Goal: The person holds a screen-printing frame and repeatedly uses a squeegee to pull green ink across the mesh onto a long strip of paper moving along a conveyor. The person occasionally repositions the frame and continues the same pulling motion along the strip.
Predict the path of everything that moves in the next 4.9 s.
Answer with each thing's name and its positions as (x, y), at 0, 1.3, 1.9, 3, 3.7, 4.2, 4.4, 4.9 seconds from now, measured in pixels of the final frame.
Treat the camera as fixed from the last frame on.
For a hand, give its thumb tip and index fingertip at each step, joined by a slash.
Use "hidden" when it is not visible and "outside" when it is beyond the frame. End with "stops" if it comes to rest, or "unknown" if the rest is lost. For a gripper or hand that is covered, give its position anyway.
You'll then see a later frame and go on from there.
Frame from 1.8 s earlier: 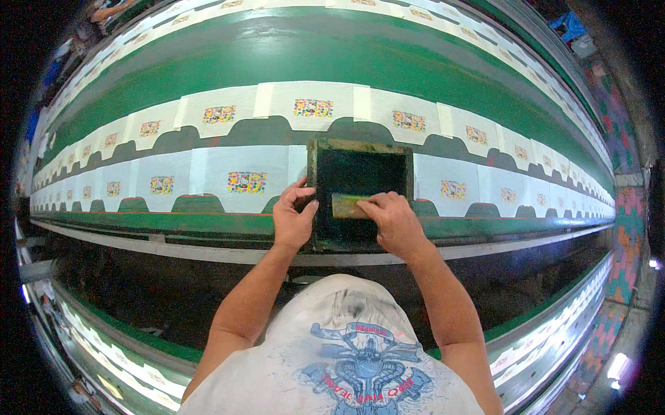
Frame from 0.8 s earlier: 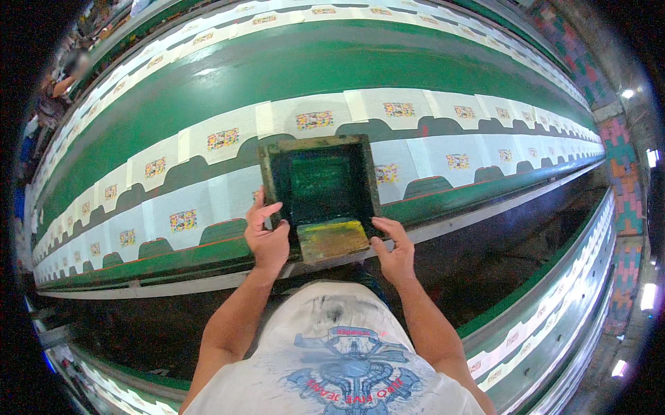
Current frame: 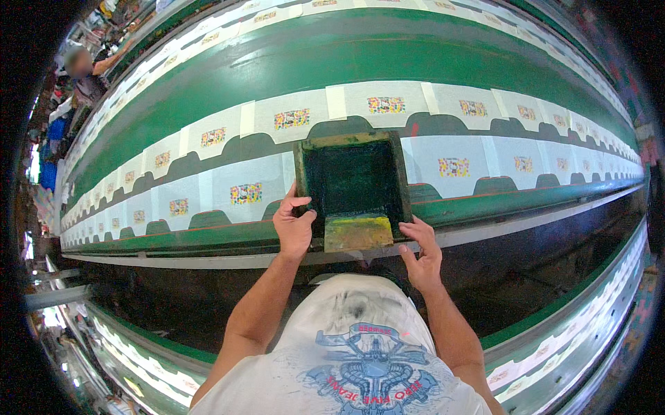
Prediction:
wooden screen-printing frame: (352, 189) (358, 188) (354, 192) (358, 187) (427, 174) (450, 177) stops
wooden squeegee with yellow blade: (357, 233) (356, 228) (344, 159) (359, 230) (434, 218) (456, 217) (456, 218) (465, 216)
left hand: (312, 213)/(309, 201) (318, 212)/(317, 202) (307, 204)/(300, 189) (319, 210)/(312, 187) (386, 200)/(386, 183) (408, 201)/(407, 191) (408, 200)/(408, 192) (414, 200)/(414, 192)
right hand: (398, 247)/(402, 229) (381, 243)/(362, 226) (369, 164)/(351, 153) (375, 249)/(360, 229) (467, 226)/(471, 209) (491, 227)/(495, 211) (490, 227)/(495, 211) (482, 235)/(483, 219)

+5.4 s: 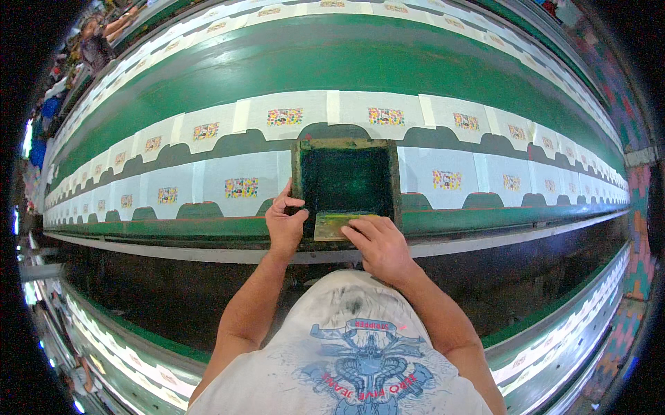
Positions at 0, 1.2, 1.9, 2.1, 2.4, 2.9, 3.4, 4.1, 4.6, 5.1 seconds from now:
wooden screen-printing frame: (345, 191) (349, 194) (348, 192) (372, 188) (429, 188) (443, 190) stops
wooden squeegee with yellow blade: (345, 227) (346, 207) (352, 238) (377, 237) (434, 231) (446, 228) (451, 229) (451, 230) (448, 204) (445, 179)
left hand: (305, 211)/(302, 204) (304, 207)/(302, 191) (307, 216)/(306, 195) (327, 213)/(329, 197) (387, 209)/(391, 195) (400, 207)/(401, 199) (405, 208)/(406, 202) (404, 210)/(405, 203) (396, 204)/(397, 192) (399, 203)/(401, 194)
right hand: (365, 247)/(347, 230) (364, 222)/(347, 203) (383, 246)/(386, 227) (415, 245)/(421, 227) (466, 237)/(470, 225) (479, 241)/(483, 227) (489, 259)/(494, 247) (460, 255)/(461, 236) (469, 206)/(456, 197) (463, 186)/(449, 176)

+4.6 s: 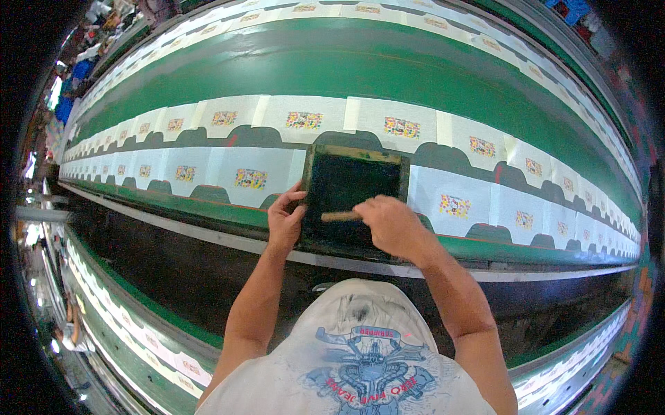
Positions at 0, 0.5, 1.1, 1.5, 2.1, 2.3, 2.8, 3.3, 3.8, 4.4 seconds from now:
wooden screen-printing frame: (354, 202) (356, 203) (359, 200) (356, 199) (448, 212) (451, 212) (443, 210) (447, 211) (450, 213) (439, 212)
wooden squeegee with yellow blade: (348, 216) (354, 188) (350, 240) (352, 244) (446, 254) (452, 255) (450, 254) (454, 255) (453, 254) (453, 191)
left hand: (304, 207)/(305, 195) (308, 207)/(311, 198) (316, 208)/(315, 190) (314, 213)/(316, 195) (403, 223)/(409, 212) (407, 224)/(410, 213) (403, 224)/(405, 213) (409, 223)/(409, 218) (412, 219)/(413, 211) (399, 213)/(393, 200)
right hand: (373, 221)/(359, 209) (374, 199)/(358, 185) (361, 260)/(348, 238) (390, 258)/(398, 240) (472, 269)/(478, 256) (479, 273)/(483, 259) (488, 284)/(493, 272) (475, 298)/(483, 286) (459, 271)/(454, 250) (465, 199)/(458, 190)

